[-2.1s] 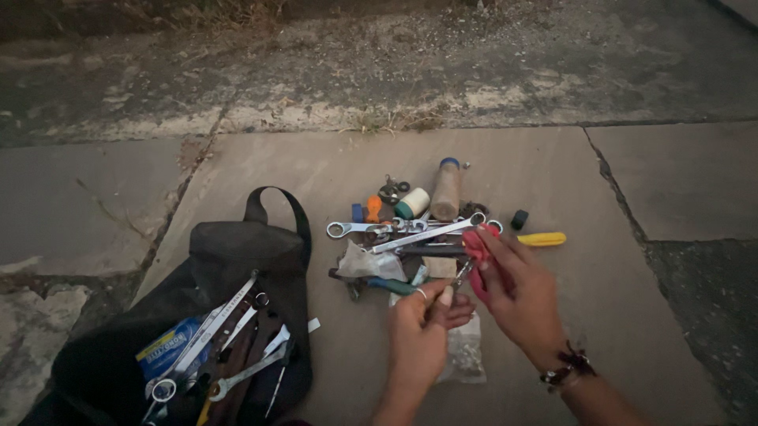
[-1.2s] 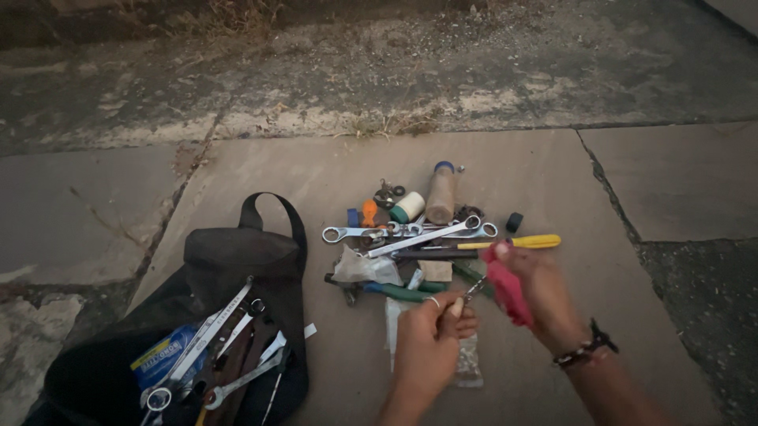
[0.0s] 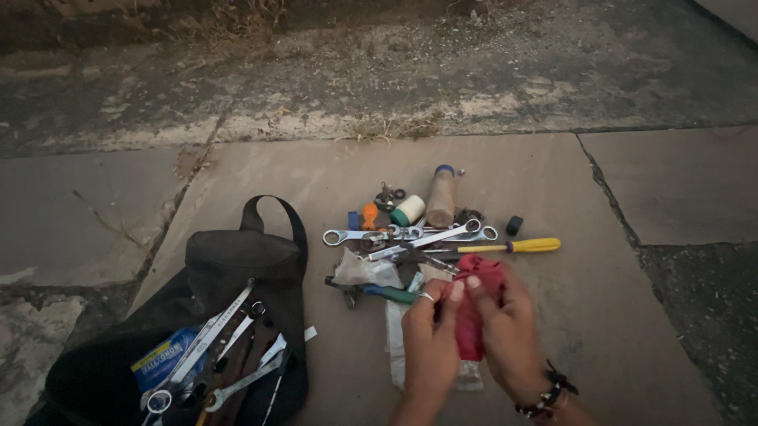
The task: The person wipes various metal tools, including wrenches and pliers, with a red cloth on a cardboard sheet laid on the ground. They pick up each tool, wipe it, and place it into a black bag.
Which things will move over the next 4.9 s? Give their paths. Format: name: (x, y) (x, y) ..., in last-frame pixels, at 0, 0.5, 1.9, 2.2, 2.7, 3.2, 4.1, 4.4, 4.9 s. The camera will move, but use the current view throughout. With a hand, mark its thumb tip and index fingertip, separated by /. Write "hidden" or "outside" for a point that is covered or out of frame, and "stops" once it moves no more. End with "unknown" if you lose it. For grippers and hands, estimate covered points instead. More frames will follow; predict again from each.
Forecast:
red cloth: (474, 302) (456, 312) (488, 292) (496, 286) (500, 284) (497, 291) (480, 295) (497, 296) (497, 303)
small slim metal tool: (443, 266) (417, 272) (466, 307) (470, 302) (472, 291) (470, 293) (459, 297) (470, 302) (466, 305)
left hand: (458, 286)/(457, 299) (430, 288)/(433, 285) (468, 326)/(461, 325) (469, 315)/(462, 319) (465, 299)/(461, 300) (451, 319)/(452, 300) (449, 314)/(451, 313) (459, 325)/(459, 321) (446, 327)/(455, 315)
right hand: (472, 281)/(469, 271) (459, 290)/(450, 278) (482, 274)/(484, 259) (489, 264)/(481, 260) (501, 259)/(488, 254) (501, 262)/(485, 264) (484, 276)/(472, 267) (496, 270)/(482, 266) (495, 276)/(482, 275)

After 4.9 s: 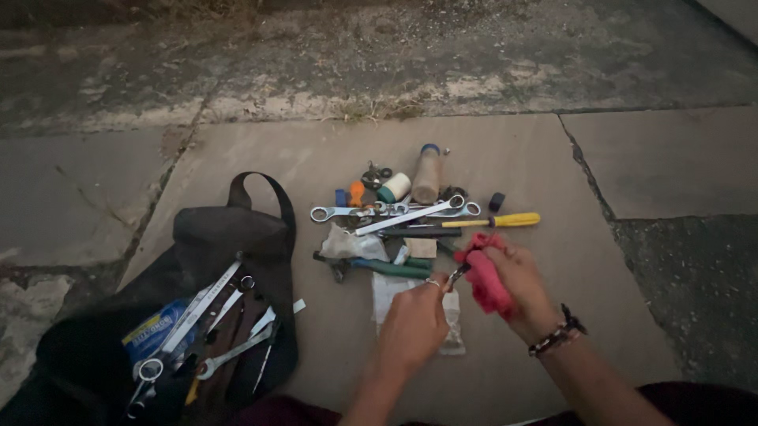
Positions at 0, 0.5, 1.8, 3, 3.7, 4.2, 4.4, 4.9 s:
red cloth: (486, 275) (488, 262) (510, 273) (464, 305) (456, 312) (460, 284) (454, 285) (464, 274)
small slim metal tool: (456, 276) (454, 272) (455, 276) (445, 257) (436, 270) (430, 279) (432, 279) (438, 279)
left hand: (436, 296)/(445, 285) (438, 284)/(444, 269) (437, 293)/(447, 274) (421, 271)/(419, 260) (424, 264)/(420, 271) (418, 261)/(417, 268) (433, 269)/(428, 278) (425, 265)/(423, 266)
right hand: (484, 249)/(471, 248) (493, 241)/(478, 230) (499, 240)/(478, 240) (449, 277)/(442, 277) (436, 289)/(429, 275) (443, 293)/(448, 283) (435, 290)/(436, 275) (450, 283)/(449, 268)

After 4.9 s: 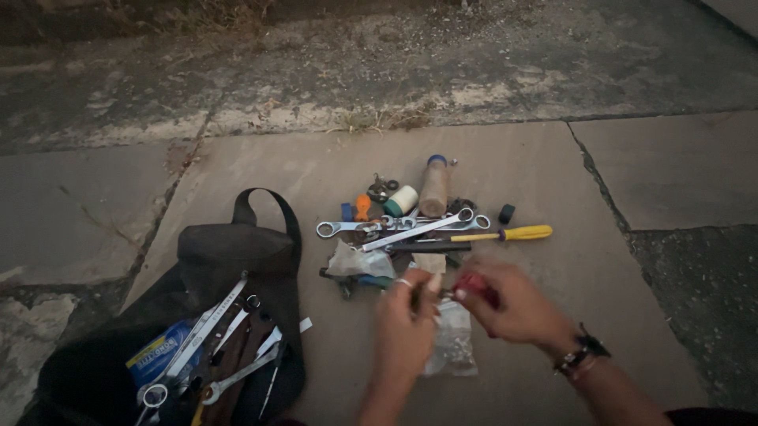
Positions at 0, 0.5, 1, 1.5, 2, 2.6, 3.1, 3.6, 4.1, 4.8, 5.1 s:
red cloth: (474, 290) (490, 284) (516, 257) (506, 281) (496, 297) (504, 291) (477, 309) (481, 331) (493, 306) (502, 295) (519, 291)
small slim metal tool: (447, 295) (448, 285) (462, 262) (478, 285) (451, 280) (467, 275) (461, 264) (430, 288) (446, 293) (465, 284) (487, 291)
left hand: (434, 280)/(431, 281) (425, 271)/(425, 271) (433, 274)/(439, 273) (463, 296)/(465, 288) (421, 286)/(422, 281) (437, 290)/(440, 298) (436, 285)/(430, 289) (415, 271)/(418, 278) (424, 287)/(422, 301) (439, 300)/(443, 310) (474, 311)/(474, 323)
right hand: (460, 299)/(457, 284) (476, 282)/(475, 274) (523, 228)/(503, 225) (519, 246)/(504, 248) (488, 269)/(478, 273) (504, 257)/(490, 258) (467, 285)/(456, 283) (458, 311)/(453, 297) (477, 276)/(473, 274) (503, 254)/(492, 261) (532, 255)/(519, 254)

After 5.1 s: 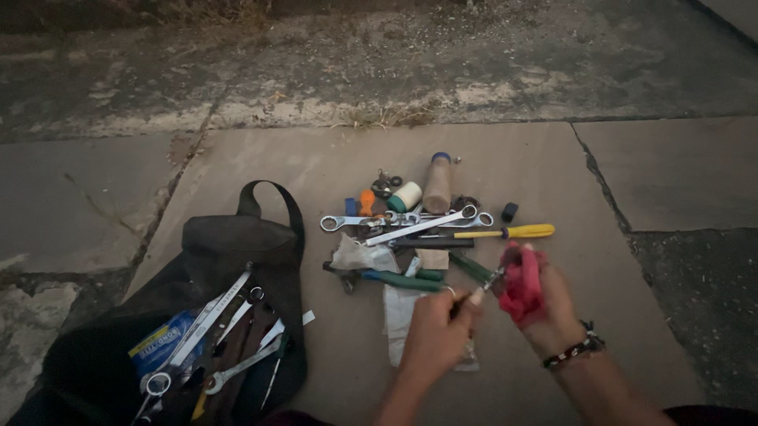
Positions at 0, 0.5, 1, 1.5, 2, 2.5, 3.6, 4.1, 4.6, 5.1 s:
red cloth: (520, 284) (508, 280) (503, 287) (499, 285) (507, 275) (504, 275) (491, 307) (490, 319) (491, 330) (438, 282)
small slim metal tool: (488, 284) (330, 259) (250, 309) hidden hidden hidden hidden hidden hidden hidden
silver tubular socket wrench: hidden (417, 266) (417, 266) (417, 266) (417, 266) hidden (449, 297) (453, 298) (450, 298) (456, 283)
left hand: (475, 302)/(475, 315) (323, 274)/(328, 278) (235, 320)/(243, 317) (323, 281)/(305, 266) (404, 285)/(410, 267) (422, 265)/(408, 257) (437, 261)/(430, 288) (441, 267)/(432, 290) (441, 278)/(436, 302) (445, 275)/(417, 249)
right hand: (532, 248)/(520, 247) (510, 242)/(497, 246) (503, 249)/(488, 255) (500, 248)/(485, 257) (520, 250)/(504, 245) (511, 253)/(497, 248) (477, 298)/(459, 269) (468, 296)/(464, 290) (474, 311)/(469, 294) (450, 287)/(446, 266)

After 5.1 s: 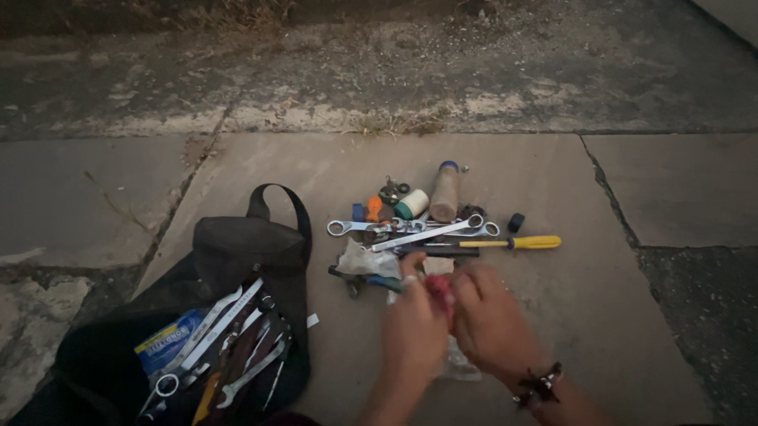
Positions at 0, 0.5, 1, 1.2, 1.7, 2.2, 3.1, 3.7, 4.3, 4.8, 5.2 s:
red cloth: (439, 292) (491, 298) (449, 277) (460, 283) (492, 276) (471, 304) (474, 309) (482, 326) (480, 340) (491, 327) (507, 292)
silver tubular socket wrench: (458, 295) (464, 281) (436, 260) (445, 258) (462, 294) (449, 296) (429, 305) (437, 295) (432, 295) (442, 311) (460, 295)
left hand: (447, 286)/(420, 259) (445, 276)/(444, 259) (415, 269)/(446, 252) (424, 252)/(450, 243) (446, 263)/(445, 285) (428, 270)/(428, 272) (404, 269)/(410, 294) (403, 259)/(410, 282) (398, 260)/(417, 284) (440, 277)/(423, 304) (461, 299)/(451, 296)
right hand: (451, 298)/(448, 277) (495, 263)/(471, 271) (445, 291)/(449, 272) (458, 290)/(466, 271) (505, 262)/(497, 259) (475, 272)/(469, 274) (479, 325)/(457, 293) (478, 306)/(473, 308) (472, 305)/(465, 322) (480, 324)/(479, 311) (492, 293)/(488, 248)

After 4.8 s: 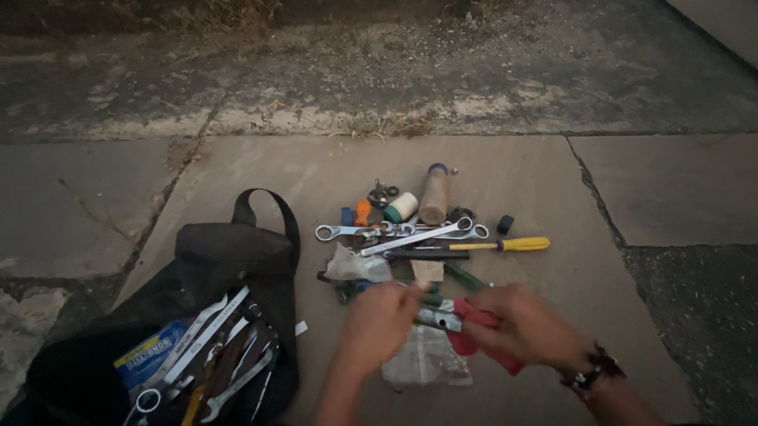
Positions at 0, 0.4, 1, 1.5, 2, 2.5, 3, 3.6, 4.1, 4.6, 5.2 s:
red cloth: (480, 331) (495, 296) (477, 303) (480, 321) (465, 311) (490, 323) (494, 318) (492, 337) (491, 315) (467, 311) (492, 302)
silver tubular socket wrench: (431, 317) (449, 301) (429, 285) (425, 283) (419, 309) (430, 320) (433, 323) (441, 306) (436, 278) (462, 280) (458, 271)
left hand: (428, 282)/(412, 310) (450, 305)/(440, 301) (438, 295)/(431, 270) (423, 295)/(433, 267) (411, 289)/(425, 325) (429, 295)/(436, 325) (430, 299)/(437, 324) (450, 305)/(438, 300) (436, 289)/(434, 267) (454, 288)/(455, 276) (446, 281)/(454, 279)
right hand: (469, 329)/(468, 316) (481, 297)/(476, 252) (475, 307)/(461, 280) (461, 290)/(447, 287) (478, 309)/(453, 291) (474, 305)/(450, 293) (472, 313)/(463, 301) (468, 301)/(464, 310) (482, 272)/(469, 279) (479, 267)/(466, 262) (489, 260)/(473, 269)

